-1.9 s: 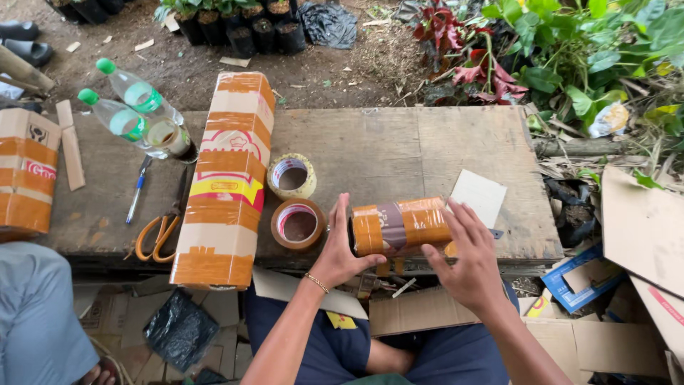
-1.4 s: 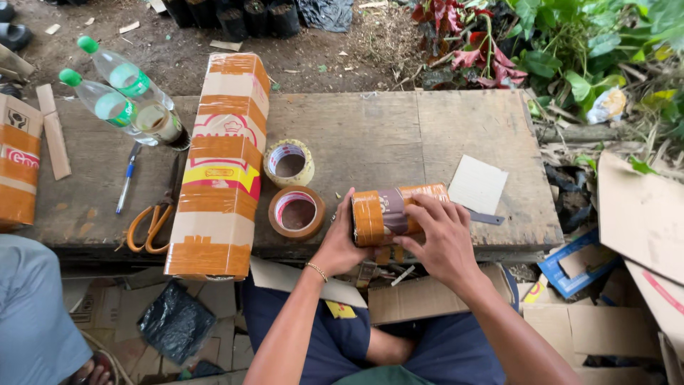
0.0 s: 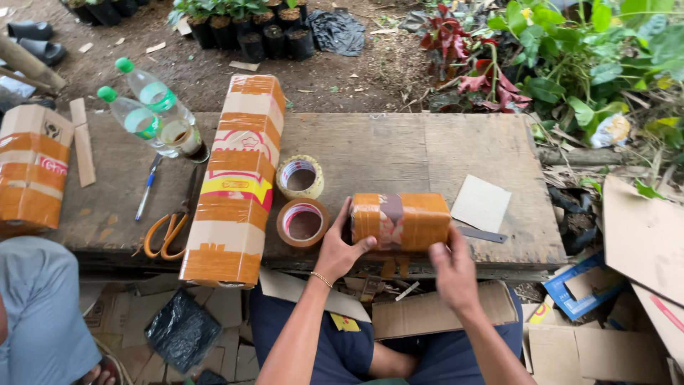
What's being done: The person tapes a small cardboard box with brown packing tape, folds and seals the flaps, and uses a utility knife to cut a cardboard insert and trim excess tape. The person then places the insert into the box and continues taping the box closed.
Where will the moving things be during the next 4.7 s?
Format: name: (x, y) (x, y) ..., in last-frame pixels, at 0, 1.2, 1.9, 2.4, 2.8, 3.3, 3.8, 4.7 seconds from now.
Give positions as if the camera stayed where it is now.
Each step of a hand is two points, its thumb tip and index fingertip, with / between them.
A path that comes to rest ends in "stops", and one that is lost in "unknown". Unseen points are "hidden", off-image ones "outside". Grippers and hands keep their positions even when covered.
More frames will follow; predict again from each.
small taped cardboard box: (400, 221) (414, 233) (408, 211) (415, 218) (405, 213) (407, 208) (395, 202) (414, 204)
brown packing tape roll: (302, 222) (302, 222) (302, 222) (302, 222) (302, 222) (302, 222) (300, 225) (406, 243)
left hand: (378, 240)/(352, 199) (390, 265)/(350, 214) (378, 229)/(369, 251) (378, 251)/(371, 247) (399, 288)/(401, 273) (386, 230)/(384, 218) (338, 240)/(332, 228) (418, 273)/(407, 253)
right hand: (437, 245)/(449, 221) (454, 243)/(461, 206) (456, 217)/(456, 195) (459, 212)/(457, 202) (422, 177)/(426, 174) (402, 243)/(416, 220) (412, 216)/(407, 184) (417, 278)/(415, 237)

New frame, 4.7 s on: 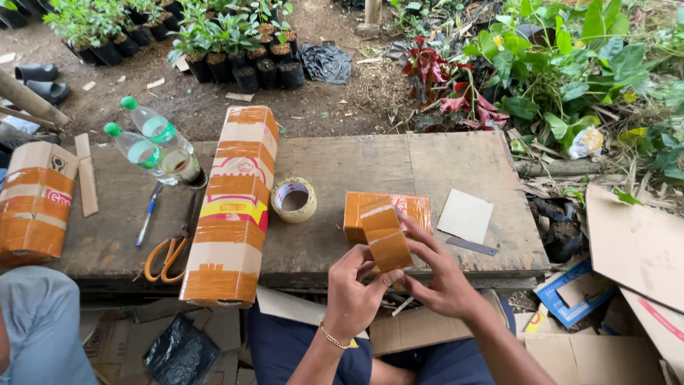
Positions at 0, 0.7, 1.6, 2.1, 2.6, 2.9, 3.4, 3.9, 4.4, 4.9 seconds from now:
small taped cardboard box: (389, 215) (389, 215) (389, 215) (389, 215) (389, 215) (389, 215) (392, 217) (401, 229) stops
brown packing tape roll: (388, 244) (402, 268) (406, 290) (390, 291) (393, 286) (402, 277) (391, 288) (394, 292) (412, 294) (425, 289)
left hand: (400, 272)/(389, 253) (414, 296)/(398, 245) (392, 229)/(390, 224) (392, 199)/(387, 198) (408, 195)/(399, 186) (424, 239)/(422, 224) (411, 257)/(399, 239) (418, 251)/(407, 234) (421, 192)/(414, 182) (412, 195)/(408, 193)
right hand: (401, 277)/(397, 238) (404, 311)/(405, 284) (399, 304)/(404, 288) (386, 283)/(383, 281) (394, 289)/(392, 277) (435, 279)/(427, 252) (406, 246)/(397, 202) (421, 314)/(433, 266) (398, 313)/(402, 289) (421, 287)/(419, 273)

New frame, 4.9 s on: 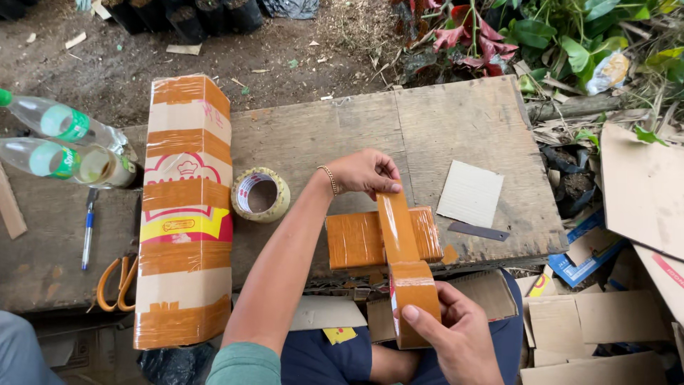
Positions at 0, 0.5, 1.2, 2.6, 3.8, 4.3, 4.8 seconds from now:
brown packing tape roll: (414, 305) (409, 293) (409, 288) (406, 287) (405, 293) (408, 294) (404, 301)
left hand: (398, 188)/(393, 183) (398, 183)/(397, 173) (397, 182)/(397, 170) (432, 209)/(404, 202) (453, 229)/(414, 186) (364, 296)/(392, 207) (378, 268)/(427, 243)
right hand: (409, 309)/(407, 286) (408, 295)/(406, 277) (406, 290)/(405, 278) (402, 296)/(405, 282) (402, 299)/(400, 283) (404, 298)/(401, 278) (405, 284)/(394, 283)

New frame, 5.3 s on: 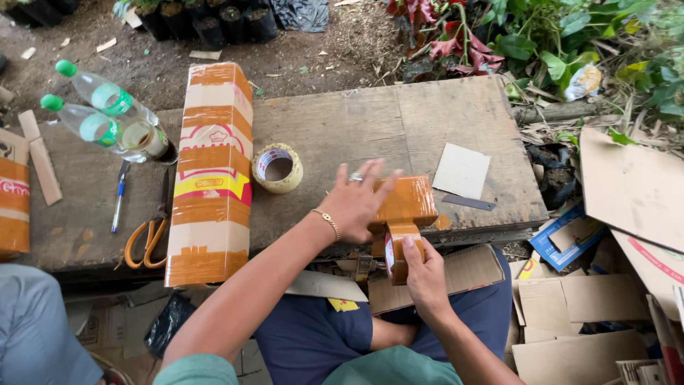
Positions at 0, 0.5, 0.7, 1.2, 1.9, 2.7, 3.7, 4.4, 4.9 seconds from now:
small taped cardboard box: (389, 203) (374, 218) (370, 214) (372, 201) (380, 193) (384, 190) (377, 191) (381, 194) (372, 210)
brown packing tape roll: (404, 255) (403, 229) (395, 207) (386, 173) (399, 235) (400, 249) (393, 250) (396, 250) (402, 241)
left hand: (362, 235)/(395, 174) (360, 233)/(374, 204) (360, 221)/(367, 172) (381, 236)/(361, 164) (371, 223)/(361, 163) (371, 223)/(364, 160) (422, 169)/(385, 130) (368, 216)/(371, 151) (359, 224)/(360, 188)
right hand: (409, 239)/(395, 244) (406, 220)/(394, 205) (396, 190)/(383, 187) (395, 147)/(382, 160) (407, 216)/(394, 217) (402, 238)/(393, 239) (394, 238)/(385, 243) (397, 239)/(389, 243) (407, 239)/(393, 229)

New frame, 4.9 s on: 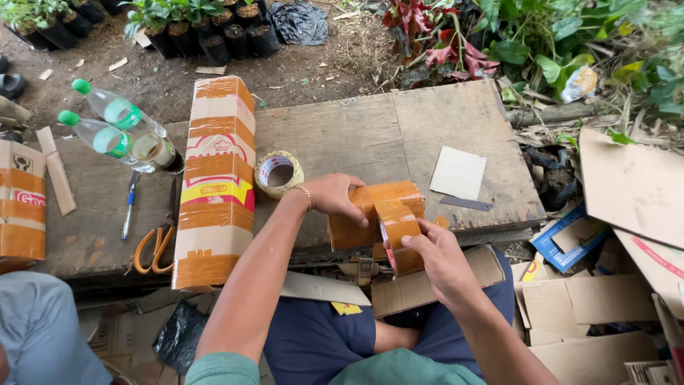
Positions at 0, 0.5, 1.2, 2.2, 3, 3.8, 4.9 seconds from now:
small taped cardboard box: (374, 214) (368, 212) (373, 198) (375, 203) (374, 211) (367, 207) (376, 204)
brown packing tape roll: (402, 242) (387, 205) (391, 219) (394, 258) (396, 226) (384, 197) (395, 264)
left hand: (361, 227)/(362, 193) (360, 216)/(347, 161) (368, 221)/(353, 176) (352, 224)/(355, 176) (370, 231)/(389, 183) (372, 234)/(353, 176) (369, 236)/(352, 184)
right hand: (406, 239)/(393, 230) (396, 182)/(378, 200) (400, 216)/(390, 216) (399, 253)/(389, 256) (404, 211)/(393, 209) (391, 191)/(378, 193) (404, 247)/(390, 250)

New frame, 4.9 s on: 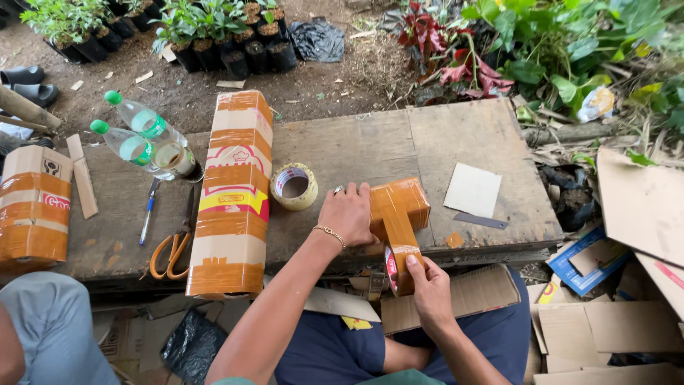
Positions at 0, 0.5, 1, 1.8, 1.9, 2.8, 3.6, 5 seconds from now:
small taped cardboard box: (386, 209) (384, 226) (388, 211) (389, 219) (387, 220) (387, 209) (385, 225) (389, 213)
brown packing tape roll: (404, 269) (405, 247) (406, 243) (410, 265) (409, 263) (406, 259) (409, 261) (408, 273)
left hand: (378, 240)/(362, 189) (374, 240)/(370, 200) (382, 241)/(369, 183) (381, 247)/(369, 196) (380, 245)/(372, 195) (379, 242)/(367, 182) (377, 250)/(366, 210) (381, 249)/(363, 189)
right hand: (413, 253)/(399, 255) (409, 227)/(397, 223) (415, 228)/(404, 230) (414, 252)/(405, 256) (415, 251)/(407, 248) (419, 241)/(404, 248) (417, 253)/(407, 250) (413, 257)/(403, 262)

